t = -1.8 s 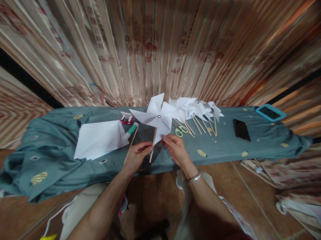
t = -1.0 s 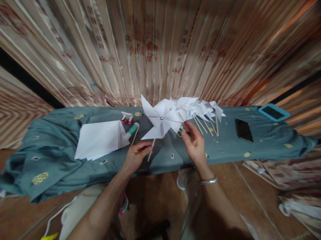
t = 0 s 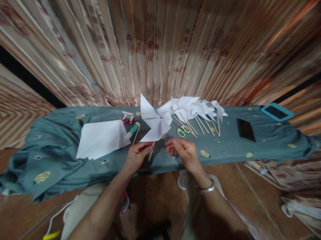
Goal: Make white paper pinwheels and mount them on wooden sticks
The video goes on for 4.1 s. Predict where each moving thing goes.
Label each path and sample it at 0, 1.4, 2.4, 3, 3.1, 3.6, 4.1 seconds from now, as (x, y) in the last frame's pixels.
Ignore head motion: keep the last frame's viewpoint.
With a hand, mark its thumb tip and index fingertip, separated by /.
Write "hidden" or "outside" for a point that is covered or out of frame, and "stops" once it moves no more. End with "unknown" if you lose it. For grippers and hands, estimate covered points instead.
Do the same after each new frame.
white paper pinwheel on a wooden stick: (161, 119) (165, 120) (163, 120) (167, 123) stops
right hand: (172, 140)/(166, 146) (164, 158)/(154, 171) (172, 146)/(165, 148) (191, 130)/(194, 120) (188, 131)/(191, 120) (165, 142)/(166, 147) (177, 134)/(180, 130)

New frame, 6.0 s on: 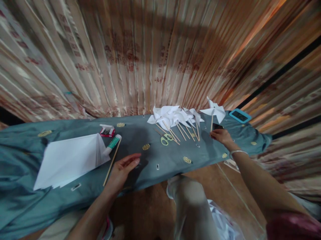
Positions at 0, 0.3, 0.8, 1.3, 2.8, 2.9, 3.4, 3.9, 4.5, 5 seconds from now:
white paper pinwheel on a wooden stick: hidden (207, 117) (203, 120) (200, 121) stops
square white paper sheet: (65, 160) (65, 160) (65, 160) (65, 160) (68, 159) (68, 160) (67, 159) (67, 160) (115, 156) (148, 156)
left hand: (141, 160)/(140, 156) (141, 161)/(140, 157) (141, 162)/(140, 158) (128, 167)/(133, 163) (89, 169)/(94, 166) (87, 167)/(93, 165) (83, 165)/(86, 166) (75, 165)/(77, 165) (124, 174)/(128, 173) (150, 175)/(153, 171)

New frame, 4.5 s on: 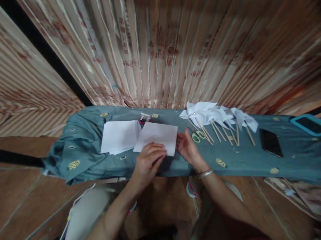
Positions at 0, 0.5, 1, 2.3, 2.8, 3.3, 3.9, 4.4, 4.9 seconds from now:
square white paper sheet: (157, 138) (181, 146) (182, 145) (172, 145) (172, 144) (172, 145) (177, 145) (183, 150) (176, 149)
left hand: (163, 155)/(166, 155) (180, 164)/(183, 161) (173, 145)/(174, 141) (177, 171)/(178, 157) (177, 171)/(177, 156) (175, 169)/(176, 155) (173, 168)/(176, 155) (176, 169)/(180, 159) (177, 171)/(182, 160)
right hand: (182, 129)/(170, 135) (192, 142)/(192, 137) (185, 149)/(182, 148) (179, 151)/(176, 142) (178, 150)/(176, 141) (179, 152)/(179, 139) (193, 151)/(191, 141) (198, 162)/(193, 159) (181, 148)/(176, 148)

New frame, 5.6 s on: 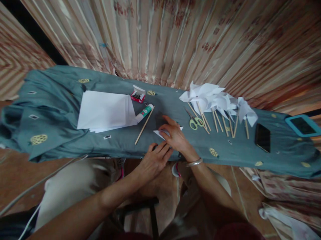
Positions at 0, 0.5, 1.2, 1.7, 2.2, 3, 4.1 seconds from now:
left hand: (166, 159)/(173, 149) (167, 159)/(173, 150) (157, 147)/(160, 134) (158, 146)/(160, 136) (159, 146)/(163, 138) stops
right hand: (161, 132)/(158, 132) (161, 133)/(157, 131) (160, 132)/(157, 129) (164, 149)/(162, 137) (163, 156)/(164, 141) (168, 151)/(168, 140) (173, 145)/(178, 131)

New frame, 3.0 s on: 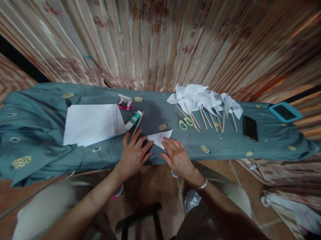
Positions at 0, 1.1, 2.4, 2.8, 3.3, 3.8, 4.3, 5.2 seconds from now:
square white paper sheet: (160, 138) (160, 138) (157, 138) (167, 129) (168, 130) (166, 134) (162, 137) (162, 132)
left hand: (150, 151)/(154, 143) (150, 151)/(154, 143) (147, 145)/(146, 127) (151, 136)/(146, 121) (156, 133)/(152, 124) (155, 139)/(154, 125) (155, 135)/(154, 132) (146, 129)/(143, 122)
right hand: (160, 155)/(160, 144) (165, 148)/(169, 134) (156, 144)/(162, 127) (175, 128)/(171, 125) (175, 126)/(173, 126) (172, 126)/(171, 124) (168, 127)/(172, 130) (175, 134)/(174, 135)

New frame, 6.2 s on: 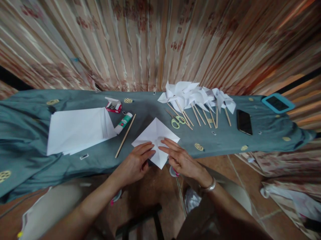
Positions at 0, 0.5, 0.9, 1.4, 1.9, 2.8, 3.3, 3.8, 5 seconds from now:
square white paper sheet: (157, 140) (157, 140) (160, 140) (162, 137) (146, 126) (144, 115) (147, 109) (119, 99) (131, 101)
scissors with light green handles: (177, 120) (177, 120) (177, 120) (176, 118) (175, 122) (165, 110) (172, 105) (150, 134) (144, 135)
left hand: (145, 162)/(158, 153) (151, 161)/(158, 152) (150, 159)/(155, 151) (149, 141)/(147, 127) (131, 126)/(126, 113) (130, 115)/(125, 108) (145, 119)/(145, 120) (133, 114)/(129, 112) (140, 118)/(138, 117)
right hand: (172, 157)/(158, 148) (166, 161)/(159, 148) (170, 153)/(167, 139) (179, 127)/(175, 120) (176, 126)/(176, 121) (160, 118)/(164, 111) (164, 110)/(167, 109) (149, 139)/(147, 136) (146, 140)/(142, 140)

